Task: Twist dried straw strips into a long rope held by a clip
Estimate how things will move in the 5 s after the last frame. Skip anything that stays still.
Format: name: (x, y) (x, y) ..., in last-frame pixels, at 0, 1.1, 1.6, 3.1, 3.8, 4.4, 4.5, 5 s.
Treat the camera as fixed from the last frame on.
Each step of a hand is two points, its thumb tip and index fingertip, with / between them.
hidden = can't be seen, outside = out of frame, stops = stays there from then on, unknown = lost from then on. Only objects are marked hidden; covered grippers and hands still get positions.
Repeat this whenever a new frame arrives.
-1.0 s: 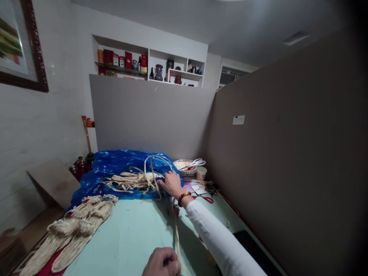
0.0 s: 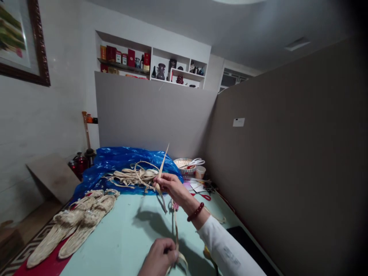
twisted straw rope: (176, 228) (179, 230) (177, 232) (177, 231) (177, 221) stops
dried straw strip: (159, 180) (181, 221) (179, 226) (192, 220) (174, 248) (175, 245) (175, 248) (175, 249)
left hand: (176, 254)/(175, 260) (184, 249)/(181, 261) stops
right hand: (157, 178)/(154, 181) (184, 235)/(181, 231) (182, 246)/(181, 238) (192, 218)/(193, 223) (180, 249)/(184, 255) (178, 250)/(182, 254) (177, 250)/(181, 254) (177, 253)/(181, 250)

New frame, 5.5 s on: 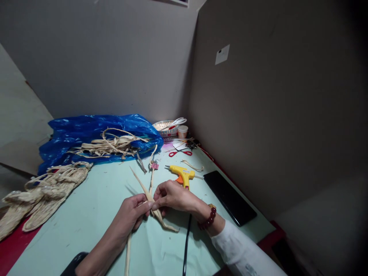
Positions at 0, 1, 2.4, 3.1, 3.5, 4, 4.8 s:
twisted straw rope: (151, 180) (151, 182) (153, 180) (151, 183) (149, 184) (149, 195) (148, 184)
dried straw strip: (152, 202) (149, 203) (146, 197) (147, 199) (147, 201) (148, 199) (187, 220)
thin straw sliver: hidden hidden hidden (210, 117) (198, 141) (200, 146) (203, 155)
left hand: (156, 201)/(150, 210) (153, 201)/(149, 207) (151, 203)/(156, 202) unknown
right hand: (148, 211)/(156, 204) (150, 203)/(155, 205) (152, 205)/(152, 204) (216, 131)/(214, 130) (205, 145)/(203, 145) (141, 184)/(141, 185) (166, 183)/(164, 194)

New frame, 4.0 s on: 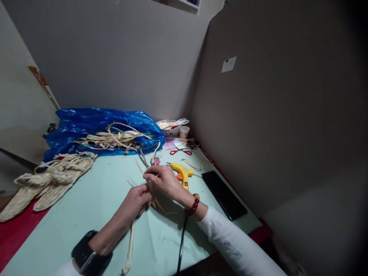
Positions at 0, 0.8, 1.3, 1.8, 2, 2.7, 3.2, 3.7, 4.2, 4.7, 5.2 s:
twisted straw rope: (152, 186) (152, 177) (155, 175) (157, 178) (157, 178) (156, 180) (155, 179) (154, 181) (154, 183) (152, 182) (156, 181)
dried straw strip: (151, 190) (186, 211) (190, 238) (161, 191) (160, 194) (159, 193) (155, 193) (154, 196) (155, 200) (175, 252) (154, 268)
thin straw sliver: (201, 147) (204, 155) stops
left hand: (156, 194)/(151, 200) (155, 187)/(157, 186) (159, 186)/(159, 181) (159, 189)/(160, 182) (158, 190)/(159, 186) (156, 193)/(156, 196) (155, 192)/(155, 195) (155, 194)/(153, 200) (155, 196)/(154, 203) (154, 198)/(153, 202) (158, 195)/(157, 199)
right hand: (147, 175)/(145, 177) (169, 177)/(166, 187) (165, 191)/(163, 197) (163, 191)/(162, 202) (158, 194)/(162, 203) (161, 193)/(161, 202) (159, 192)/(158, 199) (158, 195)/(160, 203) (157, 200)/(158, 208) (155, 199)/(154, 215) (153, 214)/(152, 208)

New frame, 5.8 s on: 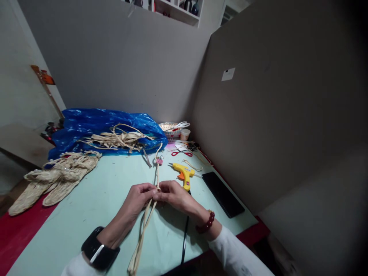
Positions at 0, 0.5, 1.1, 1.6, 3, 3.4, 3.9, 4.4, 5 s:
dried straw strip: (146, 226) (176, 214) (183, 223) (182, 223) (181, 218) (184, 221) (185, 219) (184, 219) (182, 222)
right hand: (153, 196)/(158, 198) (161, 193)/(159, 200) (158, 192)/(154, 198) (159, 191)/(157, 199) stops

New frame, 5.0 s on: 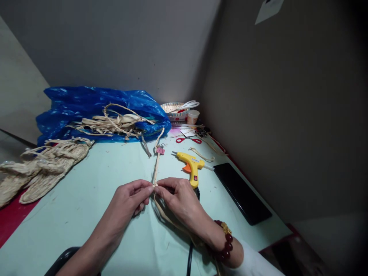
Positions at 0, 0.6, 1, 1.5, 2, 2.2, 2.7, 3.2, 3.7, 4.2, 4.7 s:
twisted straw rope: (155, 172) (156, 171) (152, 168) (147, 170) (147, 170) (146, 171) (149, 170) (152, 172) stops
dried straw strip: (187, 234) (167, 191) (177, 217) (171, 180) (190, 168) (215, 156) (178, 229) (186, 227) (189, 224) (192, 233) (155, 190)
left hand: (156, 187)/(155, 191) (157, 185)/(158, 191) (156, 183)/(155, 176) (149, 188)/(146, 187) (148, 186)/(147, 188) (148, 185)/(146, 188) (153, 184)/(148, 188) (155, 186)/(151, 191) (155, 188)/(152, 195) (154, 190)/(157, 193) (153, 190)/(155, 196)
right hand: (158, 188)/(154, 197) (152, 197)/(156, 186) (157, 202)/(157, 189) (182, 177)/(175, 175) (206, 147)/(205, 147) (230, 137)/(232, 135) (144, 197)/(153, 195) (158, 193)/(159, 202) (168, 175)/(164, 189) (151, 190)/(156, 189) (159, 191)/(160, 198)

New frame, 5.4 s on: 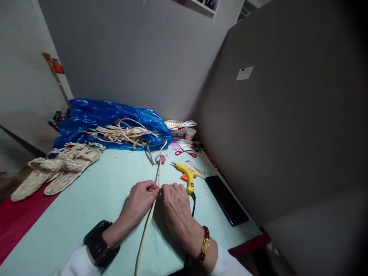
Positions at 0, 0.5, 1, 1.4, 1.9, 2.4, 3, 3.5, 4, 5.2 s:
dried straw strip: (161, 190) (161, 195) (160, 195) (159, 193) (158, 229) (148, 220) (167, 216) (179, 212) (190, 218) (185, 222)
left hand: (159, 190)/(159, 195) (160, 192)/(162, 195) (162, 193)/(162, 193) (162, 191)/(162, 191) (161, 189)/(161, 189) (159, 186)/(157, 185) (161, 186)/(157, 186) (160, 187)/(156, 188) (161, 188)/(157, 186) (158, 194)/(159, 202)
right hand: (169, 198)/(163, 199) (165, 193)/(162, 200) (162, 199)/(156, 200) (161, 204)/(156, 199) (165, 192)/(163, 188) (157, 193)/(155, 191) (156, 194)/(154, 191) (163, 192)/(160, 188) (158, 188)/(156, 195) (159, 188)/(158, 192)

